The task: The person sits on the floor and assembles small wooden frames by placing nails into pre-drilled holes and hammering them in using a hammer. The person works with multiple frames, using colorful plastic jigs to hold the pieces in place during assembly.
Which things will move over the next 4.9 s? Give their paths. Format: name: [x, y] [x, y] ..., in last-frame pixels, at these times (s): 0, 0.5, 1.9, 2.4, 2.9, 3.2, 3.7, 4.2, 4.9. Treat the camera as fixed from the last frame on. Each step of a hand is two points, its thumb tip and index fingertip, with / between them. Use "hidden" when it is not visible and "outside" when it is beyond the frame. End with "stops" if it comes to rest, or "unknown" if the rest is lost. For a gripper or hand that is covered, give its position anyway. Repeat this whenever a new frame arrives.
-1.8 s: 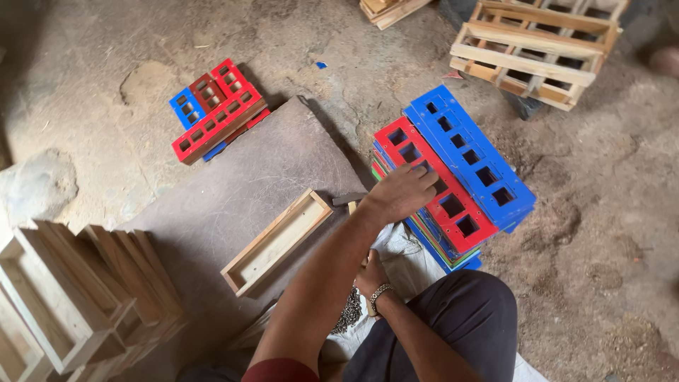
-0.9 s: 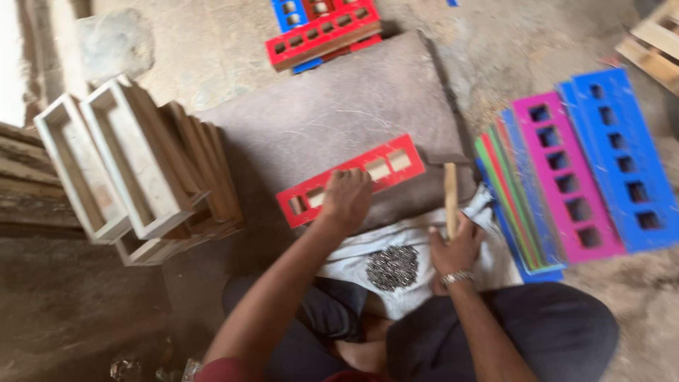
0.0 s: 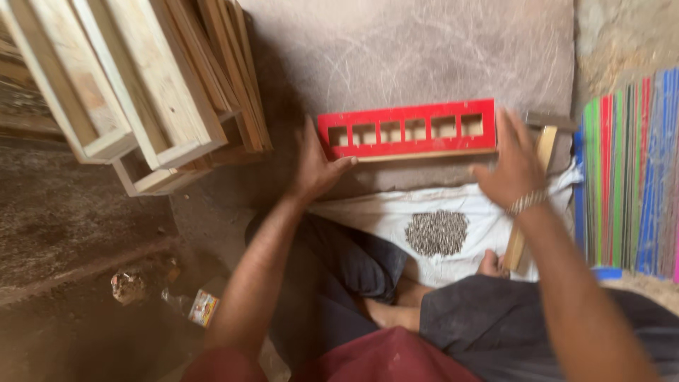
wooden-handled hammer: [539, 172] [539, 172] [530, 196] [531, 198] [534, 200] [532, 198] [534, 194] [542, 184] [523, 167]
small metal nail: hidden hidden hidden hidden hidden [437, 214] [469, 125] [481, 115] [482, 110]
left hand: [355, 159]/[316, 113] [336, 148]/[338, 109] [429, 263]/[430, 256] [434, 260]/[433, 262] [439, 264]/[438, 263] [444, 225]/[439, 222] [467, 126]/[470, 118] [476, 118]/[481, 111] [477, 116]/[482, 100]
right hand: [472, 169]/[504, 104] [482, 156]/[474, 89] [480, 246]/[540, 215] [482, 240]/[535, 211] [482, 239]/[537, 212] [482, 240]/[536, 211] [483, 237]/[535, 207] [505, 219]/[519, 204] [507, 218]/[539, 189]

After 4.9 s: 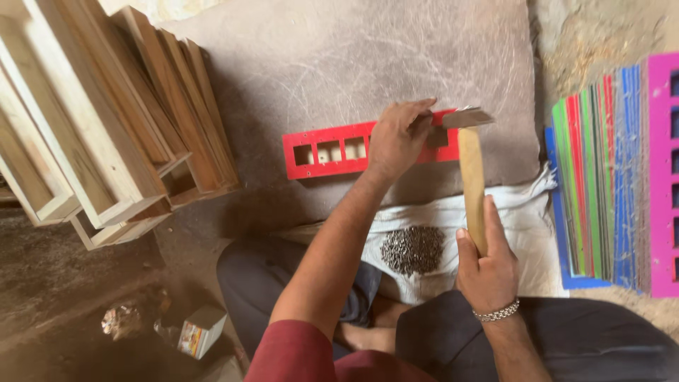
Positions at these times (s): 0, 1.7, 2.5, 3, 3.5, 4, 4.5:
wooden-handled hammer: [472, 176] [453, 153] [498, 173] [505, 199] [502, 198] [501, 196] [503, 192]
left hand: [428, 119]/[431, 101] [415, 112]/[405, 85] [408, 116]/[402, 85] [304, 191]/[294, 128] [380, 225]/[364, 182] [416, 273]/[417, 272] [346, 183]/[346, 171]
right hand: [463, 230]/[493, 197] [467, 207]/[482, 183] [479, 232]/[514, 199] [479, 236]/[515, 202] [483, 231]/[503, 201] [481, 227]/[504, 198] [484, 223]/[502, 192]

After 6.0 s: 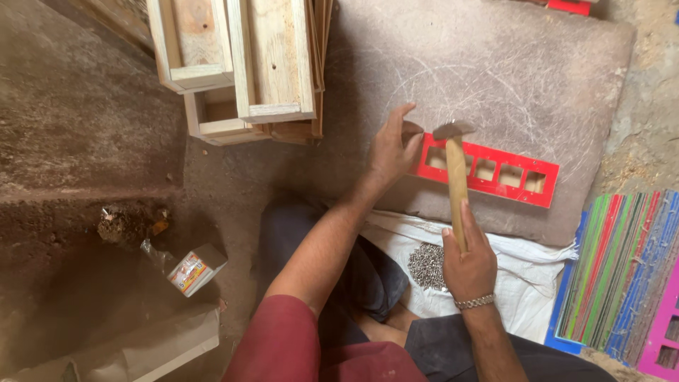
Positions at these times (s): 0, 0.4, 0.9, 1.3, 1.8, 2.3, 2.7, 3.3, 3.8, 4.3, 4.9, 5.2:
wooden-handled hammer: [457, 180] [461, 171] [459, 172] [454, 172] [451, 177] [447, 182] [463, 172] [466, 176] [481, 184] [449, 169] [511, 219] [552, 272]
left hand: [419, 135]/[411, 106] [418, 135]/[404, 102] [417, 135]/[401, 97] [418, 133]/[401, 96] [419, 134]/[401, 95] [420, 134]/[400, 95] [418, 133]/[398, 94] [417, 134]/[398, 93] [410, 133]/[393, 93] [404, 132]/[398, 100] [420, 143]/[415, 109] [438, 177]/[449, 154]
right hand: [446, 230]/[466, 201] [448, 226]/[467, 194] [447, 229]/[465, 197] [447, 227]/[464, 195] [445, 229]/[461, 197] [447, 229]/[464, 197] [449, 230]/[467, 199] [449, 229]/[468, 199] [467, 240]/[494, 207] [445, 222]/[462, 192] [478, 268]/[511, 244] [508, 306]/[546, 291]

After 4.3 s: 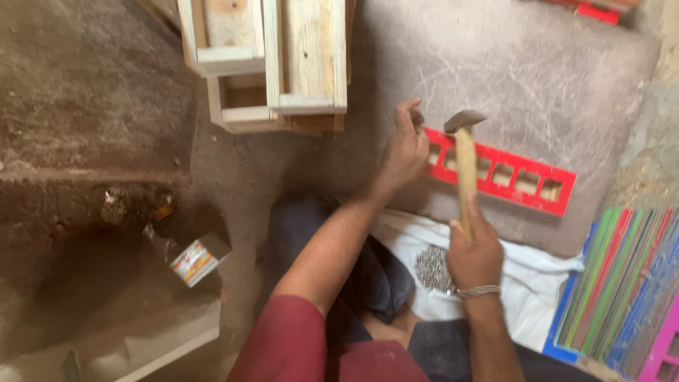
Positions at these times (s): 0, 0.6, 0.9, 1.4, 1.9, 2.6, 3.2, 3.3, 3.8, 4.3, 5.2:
red panel with six square holes: [494, 171] [494, 171] [496, 180] [477, 188] [471, 176] [470, 180] [456, 172] [456, 175] [468, 188] [457, 175] [459, 211]
rectangular wooden frame: [494, 174] [494, 174] [495, 183] [480, 174] [473, 164] [472, 166] [454, 177] [454, 179] [466, 191] [454, 179] [463, 198]
wooden-handled hammer: [466, 172] [525, 225] [560, 280] [600, 253] [555, 214] [570, 245] [577, 274] [567, 273] [543, 274] [543, 271] [549, 265]
left hand: [421, 132]/[418, 100] [437, 144]/[435, 110] [452, 179]/[465, 157] [483, 187]/[487, 156] [488, 183]/[482, 158] [488, 180]/[483, 156] [434, 212]/[436, 187] [429, 187]/[461, 152] [433, 193]/[452, 161] [406, 182]/[425, 141] [448, 213]/[445, 186]
right hand: [458, 225]/[478, 196] [489, 272]/[523, 250] [515, 311]/[553, 299] [555, 301]/[605, 288] [525, 262]/[556, 241] [525, 282]/[565, 266] [529, 300]/[566, 287] [525, 297]/[560, 284] [515, 292]/[543, 277] [514, 290]/[541, 276] [518, 286]/[553, 273]

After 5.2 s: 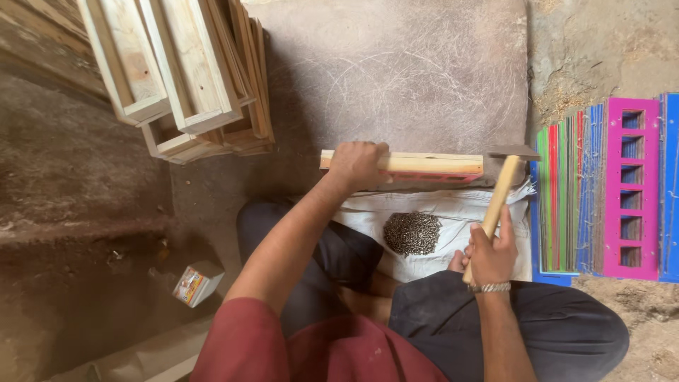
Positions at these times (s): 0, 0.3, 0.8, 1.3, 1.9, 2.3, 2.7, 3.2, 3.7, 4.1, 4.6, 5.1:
red panel with six square holes: [403, 176] [405, 170] [406, 168] [402, 159] stops
wooden-handled hammer: [499, 198] [482, 195] [450, 193] [509, 201] [497, 199] [496, 209] [499, 212] [503, 201] [496, 199] [482, 194] [488, 194] [481, 191]
small metal nail: hidden hidden hidden hidden hidden hidden [440, 165] [459, 145] stops
left hand: [392, 181]/[382, 157] [389, 174]/[384, 153] [390, 172]/[381, 153] [410, 179]/[397, 157] [416, 260]/[414, 253] [422, 257]/[419, 255] [435, 170]/[435, 168] [454, 144]/[457, 139] [453, 149]/[453, 146] [458, 145]/[458, 141] [457, 147]/[451, 124] [458, 146]/[447, 121]
right hand: [476, 226]/[507, 205] [466, 246]/[488, 219] [447, 243]/[462, 213] [485, 239]/[514, 212] [475, 231]/[502, 206] [473, 238]/[503, 216] [476, 246]/[503, 220] [481, 236]/[507, 212] [473, 236]/[500, 213] [460, 241]/[489, 218] [470, 246]/[494, 218] [468, 238]/[488, 207]

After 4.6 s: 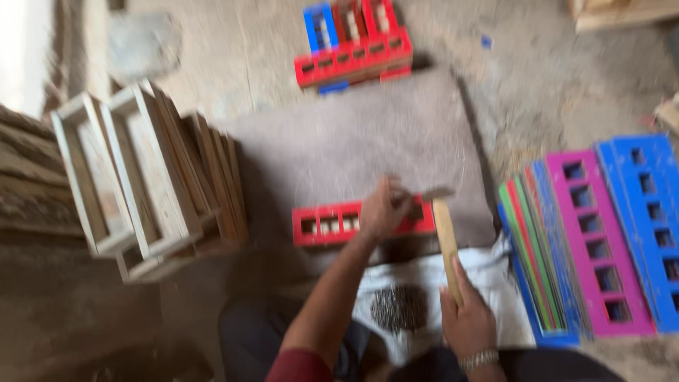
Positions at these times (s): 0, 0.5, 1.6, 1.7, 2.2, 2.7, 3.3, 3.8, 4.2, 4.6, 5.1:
wooden-handled hammer: [446, 239] [438, 237] [528, 269] [438, 223] [440, 242] [469, 247] [462, 254] [470, 263] [464, 261] [467, 261] [374, 272]
small metal nail: hidden hidden hidden hidden hidden hidden hidden [370, 267] [308, 206] stops
left hand: [410, 200]/[398, 181] [410, 199]/[395, 179] [398, 198]/[390, 180] [396, 196]/[389, 181] [397, 204]/[388, 188] [429, 254]/[424, 243] [417, 301]/[409, 303] [367, 271]/[367, 267] [304, 209]/[304, 202] [308, 211]/[310, 205] [309, 213]/[308, 205]
right hand: [442, 292]/[457, 261] [438, 284]/[448, 251] [448, 279]/[462, 251] [441, 278]/[453, 251] [438, 287]/[451, 259] [455, 286]/[475, 265] [447, 285]/[467, 263] [456, 292]/[475, 264] [453, 288]/[462, 259] [456, 281]/[463, 259] [381, 318]/[386, 282]

